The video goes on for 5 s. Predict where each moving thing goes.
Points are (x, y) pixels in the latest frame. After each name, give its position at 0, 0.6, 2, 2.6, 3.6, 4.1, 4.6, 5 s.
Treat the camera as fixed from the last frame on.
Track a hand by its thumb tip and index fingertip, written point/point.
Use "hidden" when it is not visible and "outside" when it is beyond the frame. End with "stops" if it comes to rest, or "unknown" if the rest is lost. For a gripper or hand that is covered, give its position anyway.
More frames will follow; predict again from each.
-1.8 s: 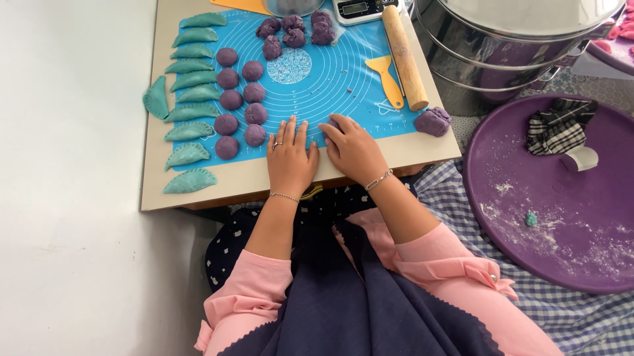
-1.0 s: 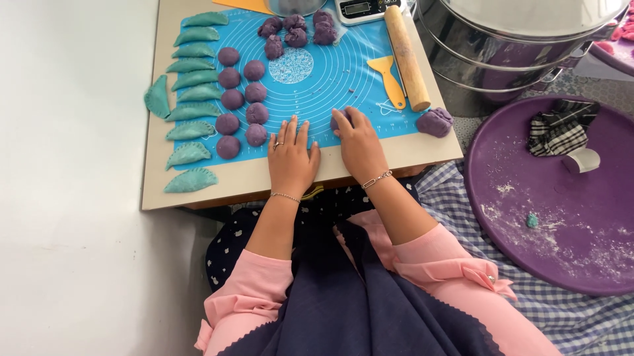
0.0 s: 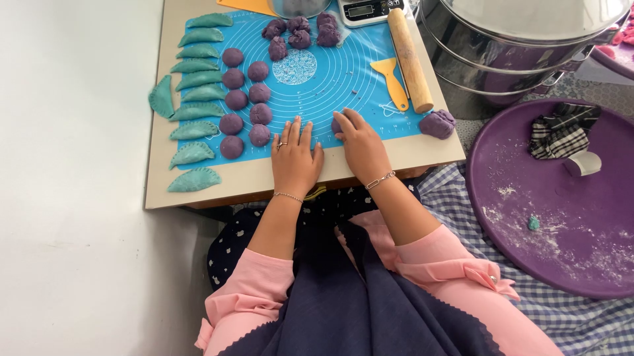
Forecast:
purple dough piece: (339, 126) hidden (329, 133) stops
left hand: (318, 146)/(311, 125) (318, 146)/(310, 124) (335, 151)/(327, 121) (335, 148)/(327, 119) (332, 148)/(320, 120) (336, 147)/(323, 121) (335, 149)/(317, 120) (334, 149)/(327, 124)
right hand: (336, 133)/(336, 114) (328, 139)/(322, 120) (342, 142)/(327, 121) (339, 144)/(326, 126) (340, 141)/(325, 118) (347, 141)/(332, 117) (340, 142)/(323, 125) (345, 141)/(328, 129)

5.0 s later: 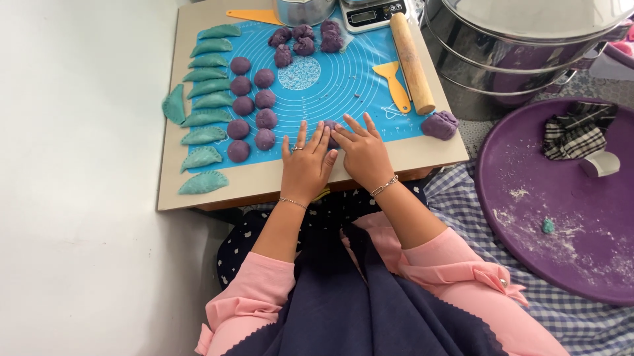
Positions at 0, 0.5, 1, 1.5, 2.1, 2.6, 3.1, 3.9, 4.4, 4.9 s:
left hand: (336, 152)/(329, 128) (331, 148)/(324, 126) (331, 146)/(325, 125) (329, 144)/(323, 126) (331, 140)/(324, 124) (329, 148)/(326, 126) (328, 145)/(326, 128) (327, 143)/(314, 126) (323, 144)/(315, 126) (329, 151)/(327, 129)
right hand: (348, 144)/(331, 133) (327, 147)/(326, 123) (328, 147)/(328, 129) (325, 147)/(329, 118) (328, 145)/(329, 126) (329, 148)/(325, 131) (329, 147)/(326, 128) (329, 149)/(338, 125) (324, 151)/(324, 132) (324, 154)/(325, 129)

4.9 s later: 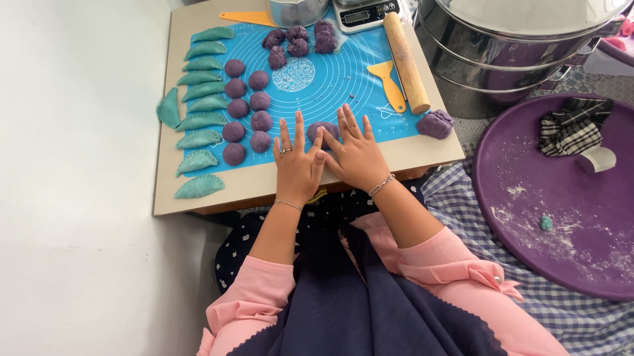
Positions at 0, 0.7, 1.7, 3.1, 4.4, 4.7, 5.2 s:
left hand: (325, 152)/(322, 130) (327, 153)/(320, 128) (324, 149)/(316, 131) (322, 143)/(317, 125) stops
right hand: (319, 156)/(321, 131) (317, 155)/(329, 123) (321, 144)/(327, 124) (322, 143)/(331, 117) (329, 138)/(330, 120) stops

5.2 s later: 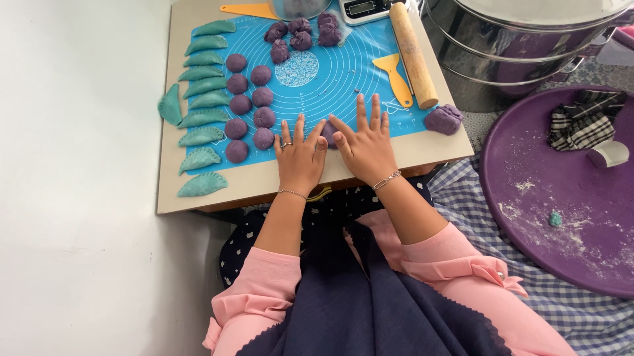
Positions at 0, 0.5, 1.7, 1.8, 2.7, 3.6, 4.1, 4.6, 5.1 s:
left hand: (325, 137)/(322, 121) (324, 140)/(326, 120) (355, 155)/(325, 127) (358, 157)/(324, 128) (338, 159)/(330, 132) (334, 151)/(316, 128) (339, 159)/(330, 130) (336, 157)/(322, 127) (345, 164)/(334, 136)
right hand: (333, 132)/(330, 119) (334, 130)/(328, 120) (349, 131)/(341, 116) (350, 131)/(336, 120) (346, 129)/(335, 117) (352, 126)/(343, 109) (343, 127)/(341, 118) (323, 149)/(328, 131) (356, 127)/(338, 126)

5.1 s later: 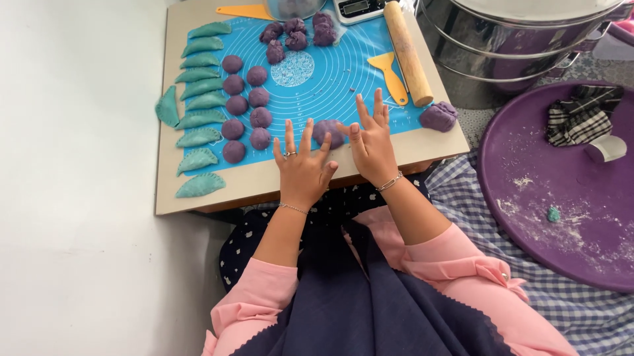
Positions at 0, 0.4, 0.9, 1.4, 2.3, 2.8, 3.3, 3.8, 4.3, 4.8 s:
left hand: (341, 163)/(330, 136) (338, 163)/(324, 130) (335, 161)/(323, 133) (334, 156)/(317, 133) (339, 166)/(331, 142) (340, 163)/(332, 141) (341, 168)/(323, 138) (336, 162)/(321, 138) (323, 150)/(315, 132) (330, 138)/(319, 124)
right hand: (351, 127)/(334, 125) (334, 131)/(332, 132) (343, 126)/(336, 126) (343, 132)/(334, 129) (344, 135)/(332, 138) (352, 127)/(342, 134) (335, 129)/(341, 136) (337, 128)/(340, 134) (329, 133)/(325, 125) (332, 130)/(332, 120)

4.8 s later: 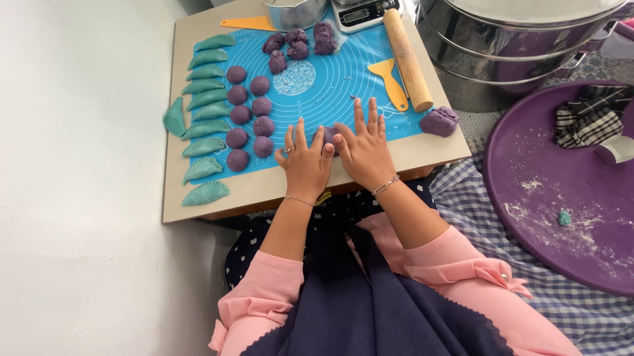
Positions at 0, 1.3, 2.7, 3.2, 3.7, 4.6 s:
left hand: (331, 145)/(321, 130) (312, 140)/(318, 129) (324, 148)/(322, 140) (331, 149)/(314, 135) (331, 150)/(315, 132) (318, 144)/(305, 125)
right hand: (333, 137)/(333, 126) (333, 149)/(344, 131) (351, 145)/(339, 142) (358, 146)/(336, 138) (356, 144)/(324, 131) (350, 151)/(324, 148)

